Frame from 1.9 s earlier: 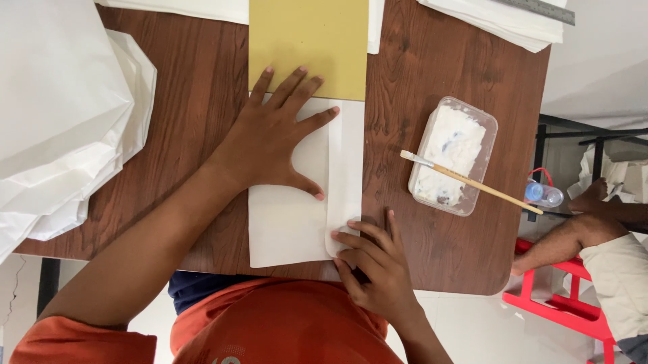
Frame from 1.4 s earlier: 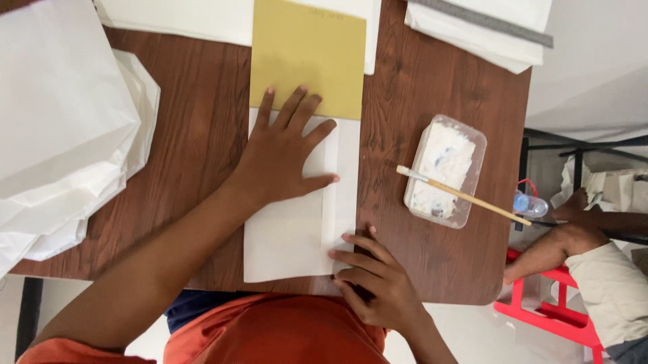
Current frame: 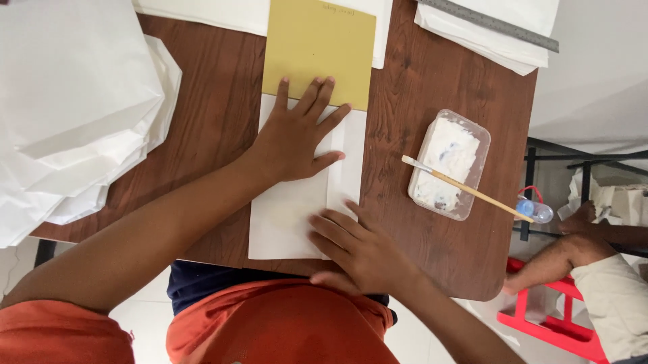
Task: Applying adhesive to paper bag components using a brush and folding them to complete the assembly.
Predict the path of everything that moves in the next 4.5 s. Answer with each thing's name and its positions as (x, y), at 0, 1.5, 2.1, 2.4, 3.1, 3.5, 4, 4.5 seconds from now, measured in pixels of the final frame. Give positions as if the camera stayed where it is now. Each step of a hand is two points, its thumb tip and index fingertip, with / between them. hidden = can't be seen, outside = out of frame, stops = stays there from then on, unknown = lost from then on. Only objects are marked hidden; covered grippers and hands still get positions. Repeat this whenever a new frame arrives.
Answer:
left hand: (343, 155)/(347, 105) (324, 133)/(341, 120) (322, 134)/(337, 122) (317, 131)/(316, 134) (316, 133)/(320, 127) (316, 133)/(324, 124) (320, 139)/(329, 124) (325, 140)/(329, 126)
right hand: (308, 280)/(312, 238) (323, 215)/(336, 164) (328, 295)/(331, 262) (329, 267)/(344, 253) (372, 266)/(369, 248) (378, 260)/(375, 244) (502, 242)/(490, 237) (498, 237)/(486, 221)

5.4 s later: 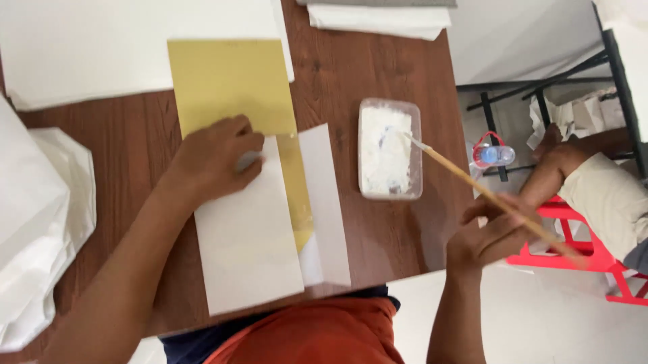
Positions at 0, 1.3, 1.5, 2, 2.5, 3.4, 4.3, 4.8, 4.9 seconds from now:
wooden glue brush: (491, 197) (456, 179) (470, 189) (476, 183) (481, 193) (376, 202) (369, 206) (377, 167) (380, 180)
folded white paper bag sheet: (254, 220) (252, 212) (252, 208) (254, 206) (254, 206) (256, 218) (258, 215) stops
left hand: (255, 160)/(250, 156) (255, 146)/(246, 152) (257, 143)/(248, 148) (259, 147)/(247, 152) (264, 170)/(254, 148) (275, 229)/(255, 162) (274, 236)/(256, 157) (280, 246)/(259, 146) (279, 249)/(260, 146)
right hand: (521, 216)/(503, 200) (476, 196)/(459, 183) (499, 206)/(477, 193) (508, 196)/(482, 187) (511, 207)/(483, 198) (396, 215)/(385, 204) (381, 213)/(375, 212) (387, 162)/(381, 174) (385, 178)/(379, 188)

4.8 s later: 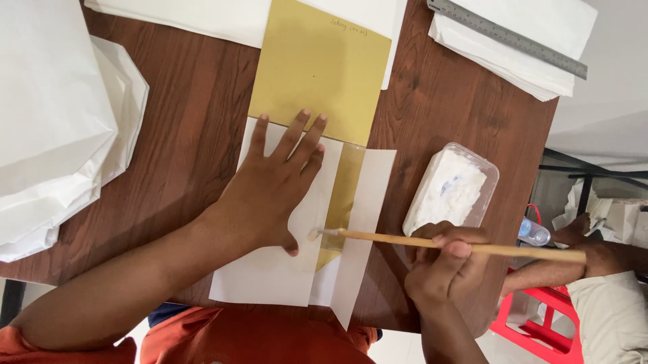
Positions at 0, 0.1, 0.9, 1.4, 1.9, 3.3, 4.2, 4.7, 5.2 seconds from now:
wooden glue brush: (448, 245) (445, 260) (443, 243) (422, 280) (444, 239) (601, 267) (489, 275) (445, 293) (421, 316)
right hand: (463, 247)/(442, 246) (454, 264)/(433, 259) (463, 240)/(443, 248) (429, 295)/(416, 283) (464, 235)/(438, 242) (635, 289)/(642, 286) (508, 287)/(529, 273) (455, 300)/(427, 292) (448, 344)/(426, 317)

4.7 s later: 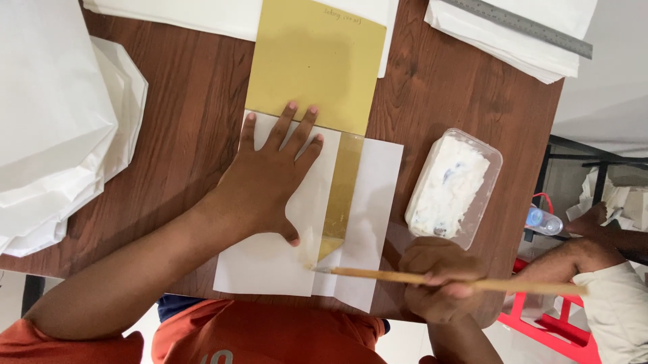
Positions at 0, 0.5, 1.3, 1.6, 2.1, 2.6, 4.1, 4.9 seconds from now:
wooden glue brush: (448, 280) (423, 304) (400, 326) (431, 278) (395, 309) (412, 328) (391, 327) (602, 269)
right hand: (457, 286)/(429, 280) (449, 329)/(428, 304) (407, 326)/(415, 330) (436, 285)/(446, 295) (419, 330)/(410, 319) (420, 340)/(418, 332) (407, 342)/(410, 335) (612, 265)/(573, 253)

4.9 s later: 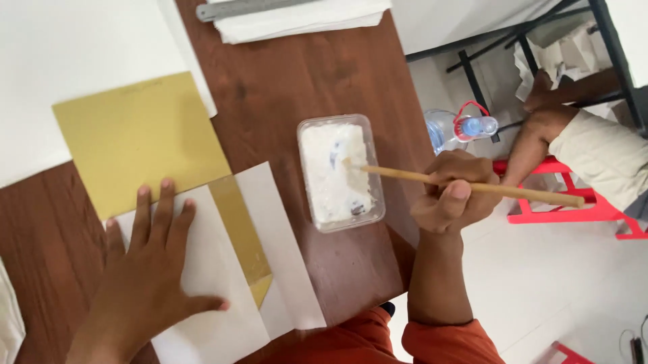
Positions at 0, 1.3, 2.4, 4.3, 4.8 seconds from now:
wooden glue brush: (463, 184) (452, 179) (310, 184) (306, 269) (306, 222)
left hand: (227, 306)/(184, 202) (225, 305)/(183, 202) (213, 287)/(186, 208) (224, 281)/(174, 206) (222, 279)/(173, 205)
right hand: (459, 180)/(442, 179) (452, 178)/(425, 176) (330, 179)/(314, 181) (289, 278)/(306, 257) (291, 233)/(310, 216)

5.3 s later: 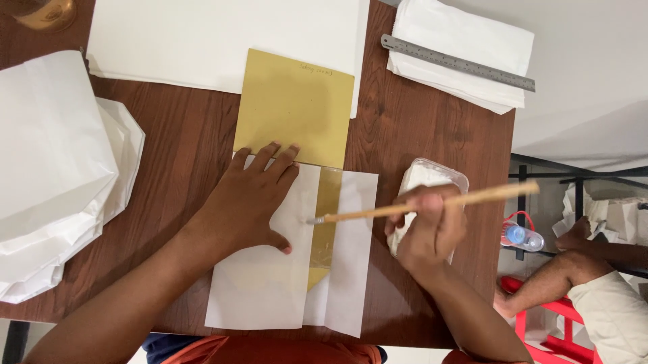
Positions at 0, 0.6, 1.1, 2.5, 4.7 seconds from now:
wooden glue brush: (421, 205) (376, 267) (400, 241) (407, 246) (527, 267)
right hand: (432, 203)/(413, 209) (365, 284)/(370, 263) (402, 253)/(388, 243) (402, 247)/(391, 242) (588, 274)/(582, 276)

